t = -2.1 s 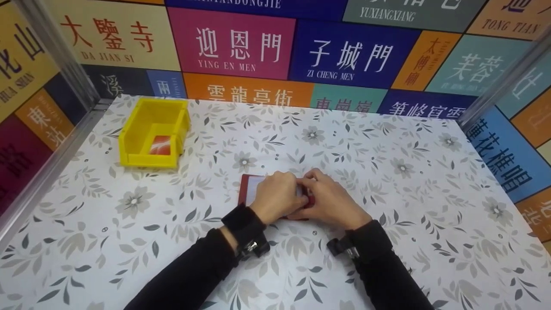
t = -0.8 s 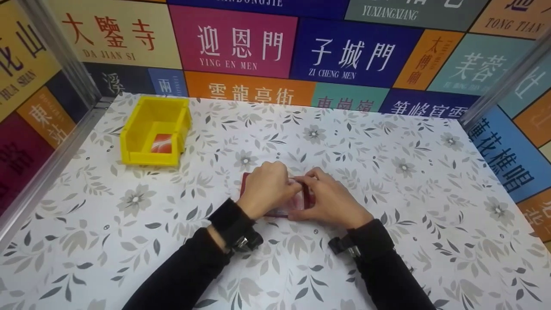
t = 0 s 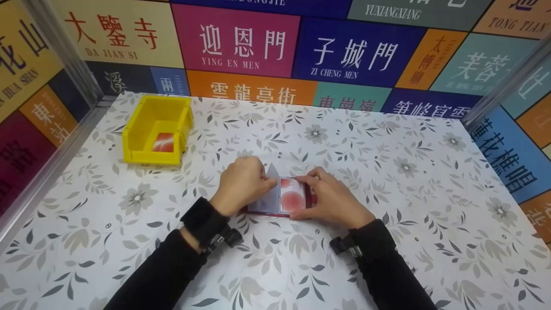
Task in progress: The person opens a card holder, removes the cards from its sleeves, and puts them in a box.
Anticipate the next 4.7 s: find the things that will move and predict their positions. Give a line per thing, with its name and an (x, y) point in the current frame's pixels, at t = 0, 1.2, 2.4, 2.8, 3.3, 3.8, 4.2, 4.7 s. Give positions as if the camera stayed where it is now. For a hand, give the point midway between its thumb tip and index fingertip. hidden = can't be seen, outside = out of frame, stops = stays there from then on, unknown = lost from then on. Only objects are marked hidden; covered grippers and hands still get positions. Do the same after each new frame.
left hand: (271, 180) (258, 190) (282, 194) stops

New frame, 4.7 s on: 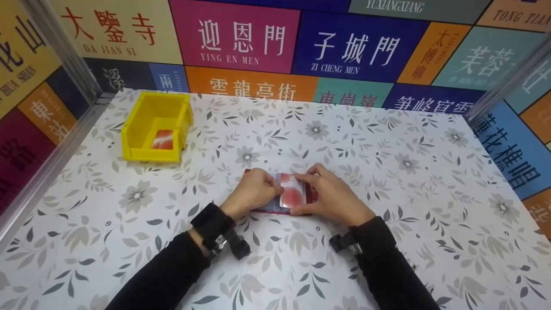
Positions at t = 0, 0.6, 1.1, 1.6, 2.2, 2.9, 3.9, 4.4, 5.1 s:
white card with red circles: (293, 191) (292, 191) (291, 191) (290, 191) (290, 192) (288, 191) (285, 191) (282, 190) (279, 190)
left hand: (286, 190) (286, 190) (286, 190) (286, 191) (285, 189) (284, 190) (279, 189) (276, 188) (274, 187)

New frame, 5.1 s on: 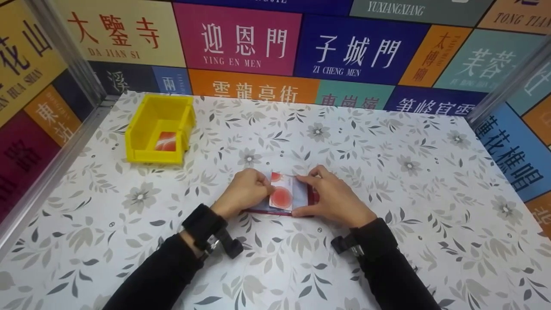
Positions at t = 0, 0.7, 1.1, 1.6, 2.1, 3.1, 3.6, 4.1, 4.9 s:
white card with red circles: (281, 191) (279, 190) (277, 190) (272, 188) (269, 187) (260, 180) (254, 178) (249, 176) (239, 167)
left hand: (276, 189) (274, 187) (273, 185) (267, 185) (263, 184) (254, 178) (250, 175) (245, 173) (234, 166)

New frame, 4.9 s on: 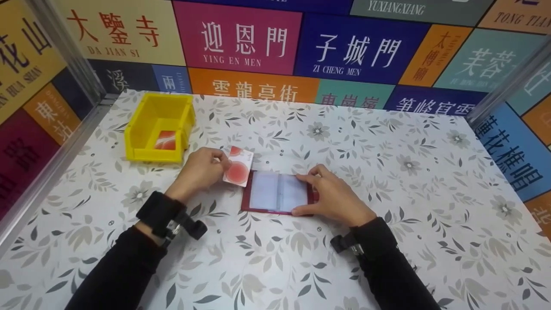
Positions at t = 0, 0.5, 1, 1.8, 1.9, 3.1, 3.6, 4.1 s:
white card with red circles: (238, 166) (230, 160) (216, 150) (192, 138) (189, 136) (163, 128) (159, 126) (166, 128)
left hand: (233, 165) (224, 161) (211, 150) (187, 138) (184, 137) (160, 126) (156, 124) (162, 125)

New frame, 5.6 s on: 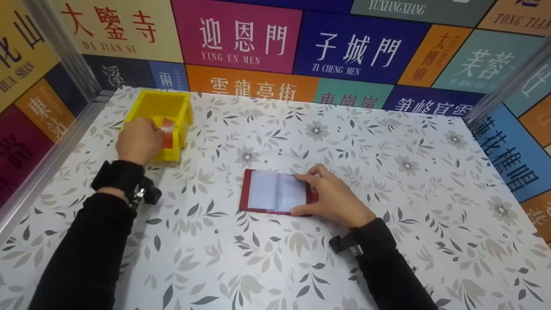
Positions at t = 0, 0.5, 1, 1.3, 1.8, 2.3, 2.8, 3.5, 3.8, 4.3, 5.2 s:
left hand: (167, 133) (164, 132) (173, 129) (176, 130) (225, 147) (289, 186) (307, 194) (305, 192) stops

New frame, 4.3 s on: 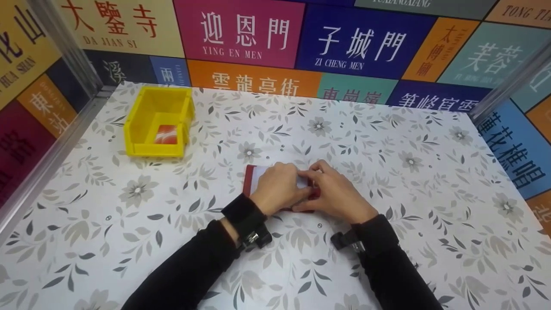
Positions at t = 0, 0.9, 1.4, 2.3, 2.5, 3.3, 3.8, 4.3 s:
left hand: (311, 185) (308, 185) (300, 181) (278, 173) (271, 174) (257, 182) stops

